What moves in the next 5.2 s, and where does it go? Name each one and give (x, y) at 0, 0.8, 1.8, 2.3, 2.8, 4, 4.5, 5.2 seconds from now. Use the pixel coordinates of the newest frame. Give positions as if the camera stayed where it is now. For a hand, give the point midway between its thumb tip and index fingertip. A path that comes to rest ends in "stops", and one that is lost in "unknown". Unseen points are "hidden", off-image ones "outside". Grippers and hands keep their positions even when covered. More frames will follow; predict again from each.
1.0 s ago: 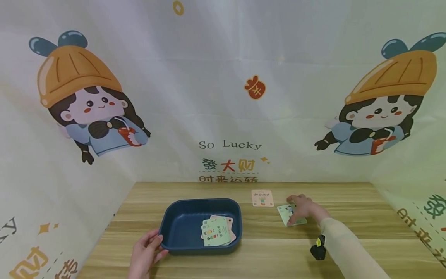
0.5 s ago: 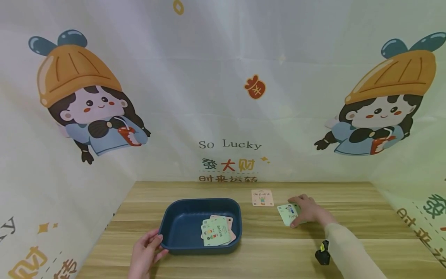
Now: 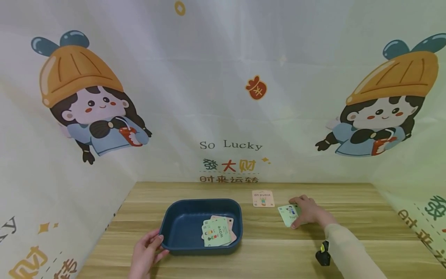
green "hug" flashcard: (291, 215) (292, 217) (294, 220) (294, 220) (293, 220) (283, 205) (278, 195) (271, 185)
right hand: (280, 209) (282, 211) (289, 211) (292, 211) (293, 211) (284, 200) (280, 192) (274, 184)

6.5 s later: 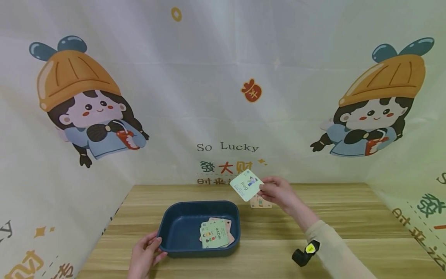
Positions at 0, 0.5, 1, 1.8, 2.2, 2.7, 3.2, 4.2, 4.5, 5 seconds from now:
green "hug" flashcard: (247, 184) (234, 189) (224, 196) (216, 208) (215, 210) (213, 235) stops
right hand: (252, 181) (241, 184) (232, 189) (224, 196) (223, 198) (226, 192) (230, 190) (238, 183) (241, 179) (245, 176)

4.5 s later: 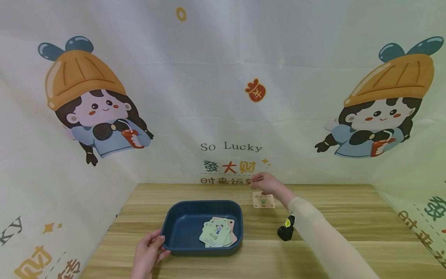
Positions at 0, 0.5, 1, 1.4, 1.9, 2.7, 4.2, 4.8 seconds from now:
right hand: (244, 179) (248, 176) (248, 182) (250, 184) (252, 190) (255, 194) (258, 196) (260, 197)

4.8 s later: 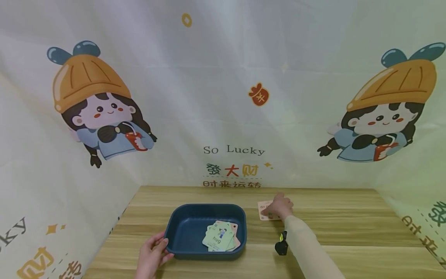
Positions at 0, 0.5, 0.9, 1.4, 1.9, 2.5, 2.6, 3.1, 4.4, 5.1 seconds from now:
pink "stand up" flashcard: (269, 211) (271, 211) (272, 213) (271, 213) (270, 211) (269, 209) (268, 208) (265, 205) (249, 196) (235, 202)
right hand: (263, 200) (267, 203) (272, 202) (273, 202) (273, 202) (272, 201) (272, 200) (270, 198) (256, 190) (243, 195)

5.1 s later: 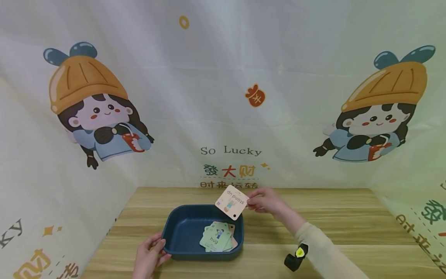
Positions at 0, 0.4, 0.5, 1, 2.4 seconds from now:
pink "stand up" flashcard: (232, 202) (227, 207) (226, 208) (221, 212) (219, 241)
right hand: (240, 196) (236, 199) (235, 200) (230, 201) unknown

